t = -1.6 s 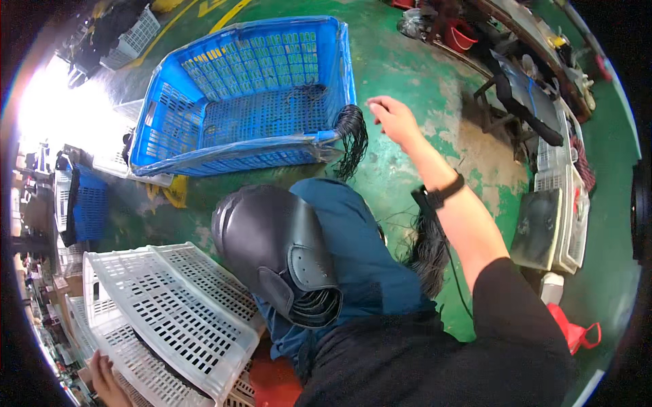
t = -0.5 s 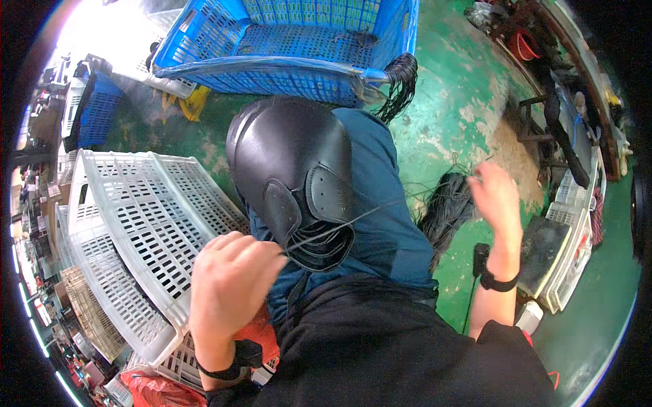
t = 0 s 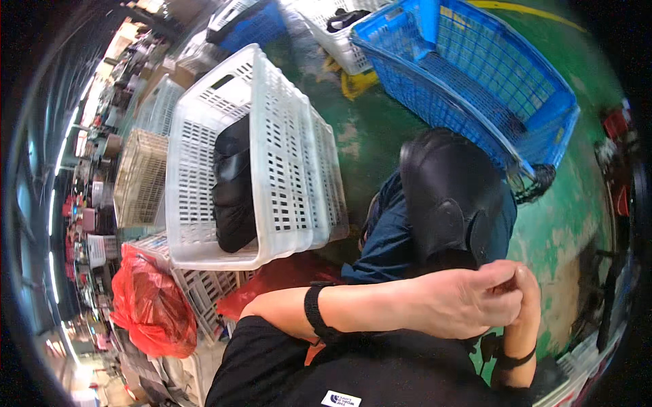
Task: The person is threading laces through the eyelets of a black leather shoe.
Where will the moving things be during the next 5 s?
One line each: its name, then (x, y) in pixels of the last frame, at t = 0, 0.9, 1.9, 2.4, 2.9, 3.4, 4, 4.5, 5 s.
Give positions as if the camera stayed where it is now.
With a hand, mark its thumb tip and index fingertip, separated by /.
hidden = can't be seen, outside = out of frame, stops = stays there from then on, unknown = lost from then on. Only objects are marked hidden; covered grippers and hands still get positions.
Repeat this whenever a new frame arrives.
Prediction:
black leather shoe upper: (450, 203) (459, 199) (465, 195) (459, 197) (450, 198) (459, 197) (468, 210) stops
thin black shoelace: hidden hidden hidden (446, 212) (435, 207) (425, 203) (488, 219) (596, 284) hidden
left hand: (478, 313)/(493, 297) (443, 234)/(465, 207) (457, 219)/(467, 208) (425, 210)/(427, 204) (406, 197)/(416, 198) (404, 185)/(409, 184) (102, 160)/(103, 174) unknown
right hand: (525, 261)/(489, 271) (500, 244)/(493, 228) (482, 219)/(479, 191) (455, 224)/(463, 221) (445, 217)/(449, 214) (442, 214)/(457, 186) (568, 272)/(563, 274) unknown

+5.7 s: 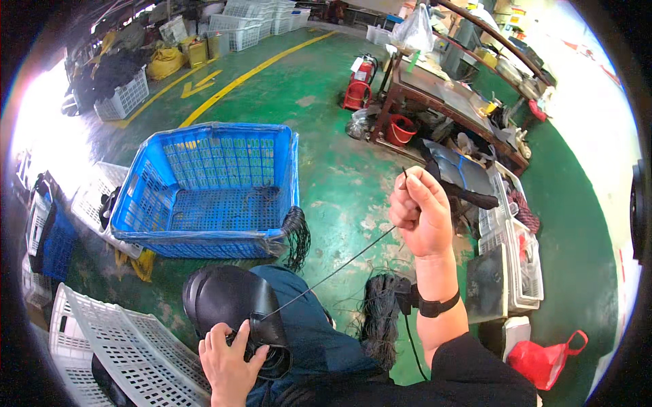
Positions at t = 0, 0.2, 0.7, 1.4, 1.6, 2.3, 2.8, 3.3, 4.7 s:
black leather shoe upper: (236, 310) (236, 313) (231, 316) (227, 317) (223, 319) (235, 315) (237, 312) (264, 313) (249, 328)
thin black shoelace: (326, 277) (328, 273) (226, 338) (218, 340) (222, 348) (231, 342) (258, 333) (276, 300) (280, 338)
left hand: (262, 353)/(242, 326) (258, 348)/(232, 331) (219, 355)/(222, 346) (227, 354)/(224, 348) (135, 376)/(134, 372) (261, 343)/(261, 328) (259, 339)/(255, 319) (188, 359)/(187, 340) (244, 378)/(239, 348)
right hand: (409, 177)/(401, 187) (343, 210)/(337, 216) (233, 337)/(236, 331) (247, 353)/(244, 342) (260, 339)/(235, 306) (268, 321)/(269, 331) (268, 326)/(268, 333) (350, 260)/(340, 265) (367, 227)/(351, 234)

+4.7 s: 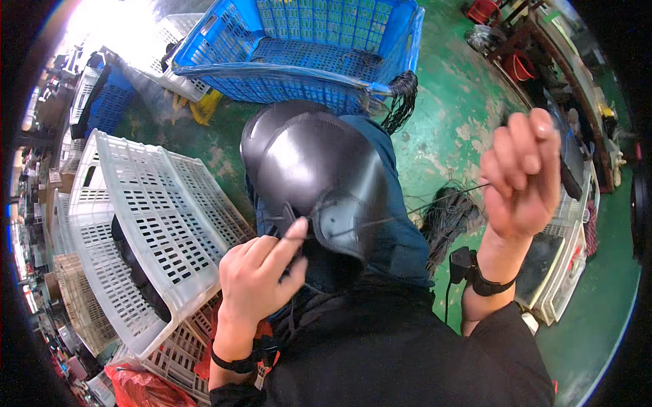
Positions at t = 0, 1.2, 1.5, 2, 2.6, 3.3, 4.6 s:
black leather shoe upper: (321, 193) (306, 197) (308, 196) (308, 196) (312, 190) (301, 186) (302, 187)
thin black shoelace: (372, 222) (348, 234) (347, 236) (341, 230) (328, 218) (286, 205) (296, 214)
left hand: (286, 257)/(297, 217) (332, 240)/(346, 199) (333, 239)/(345, 199) (333, 238)/(340, 198) (286, 244)/(272, 224) (275, 226)/(280, 220) (152, 238)/(170, 238)
right hand: (547, 130)/(530, 124) (357, 220)/(353, 227) (356, 222)/(351, 228) (351, 227)/(347, 226) (485, 156)/(479, 159) (304, 225)/(286, 193) (347, 230)/(329, 169)

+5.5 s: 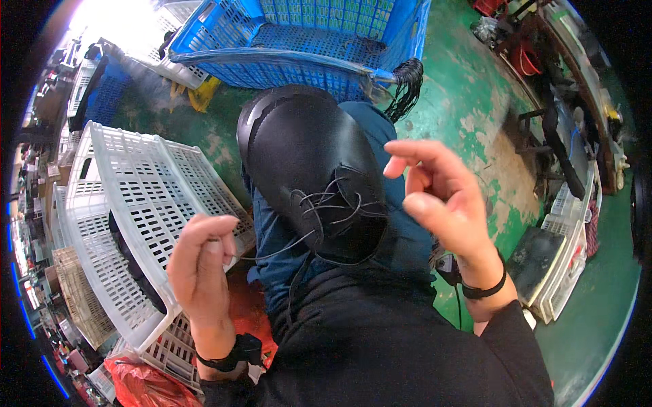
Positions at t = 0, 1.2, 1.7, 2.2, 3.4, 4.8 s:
black leather shoe upper: (318, 175) (324, 179) (317, 171) (316, 174) (305, 167) (127, 235)
thin black shoelace: (326, 209) (342, 205) (334, 193) (330, 208) (303, 193) hidden
left hand: (229, 241)/(231, 205) (312, 169)/(338, 139) (267, 228)/(284, 202) (287, 274)/(293, 262) (293, 211)/(288, 211) (188, 303)/(149, 268)
right hand: (395, 208)/(388, 149) (380, 141)/(360, 119) (402, 164)/(398, 160) (378, 205)/(384, 203) (327, 205)/(322, 193) (296, 252)/(283, 122)

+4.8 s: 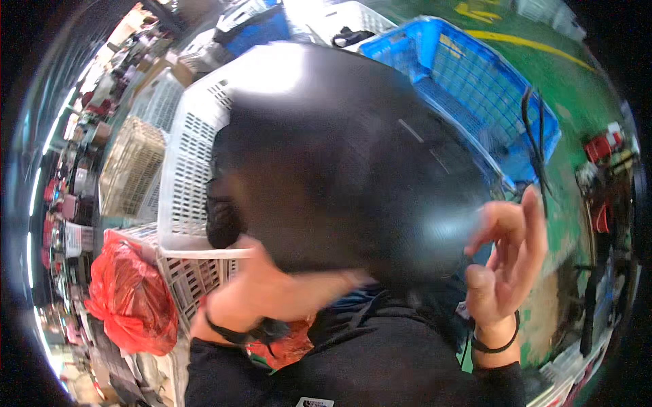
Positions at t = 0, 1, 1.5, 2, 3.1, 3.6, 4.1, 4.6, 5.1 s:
black leather shoe upper: hidden (469, 191) (469, 191) (469, 191) (472, 194) (465, 192) (453, 184) (446, 197) (441, 197)
thin black shoelace: hidden hidden (521, 191) (526, 254) (468, 224) (463, 212) (454, 212) (444, 212) (433, 211)
left hand: (356, 251)/(346, 204) (193, 113)/(200, 92) (429, 234)/(441, 228) (494, 250)/(504, 232) (443, 231)/(455, 209) (448, 220)/(454, 203) (453, 212)/(455, 207) (438, 221)/(440, 215) (408, 201)/(412, 206)
right hand: (468, 257)/(508, 191) (508, 224)/(507, 215) (525, 185)/(527, 187) (551, 258)/(553, 257) (477, 226)/(472, 229) (467, 216)/(471, 223) (461, 210)/(466, 216) (450, 226)/(454, 220) (441, 217)/(445, 216)

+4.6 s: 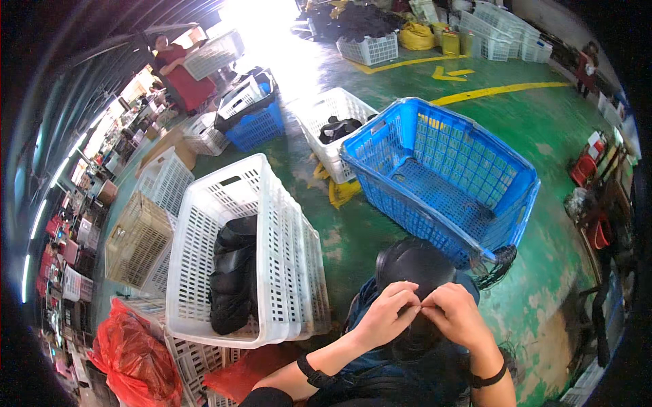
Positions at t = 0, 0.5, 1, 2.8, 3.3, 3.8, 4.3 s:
black leather shoe upper: (414, 290) (414, 287) (416, 289) (451, 319) (412, 292) stops
thin black shoelace: (420, 298) (409, 300) hidden (494, 340) (409, 305) (399, 312) (395, 312)
left hand: (415, 307)/(416, 302) (387, 292)/(392, 295) (385, 292)/(391, 290) (228, 311)/(283, 311) (394, 324)/(389, 313) (383, 324)/(387, 308) (384, 324)/(388, 309)
right hand: (425, 310)/(429, 305) (416, 303)/(421, 302) (408, 304)/(410, 303) (596, 281)/(590, 253) (417, 312)/(419, 306) (410, 318)/(414, 315) (409, 320)/(413, 316)

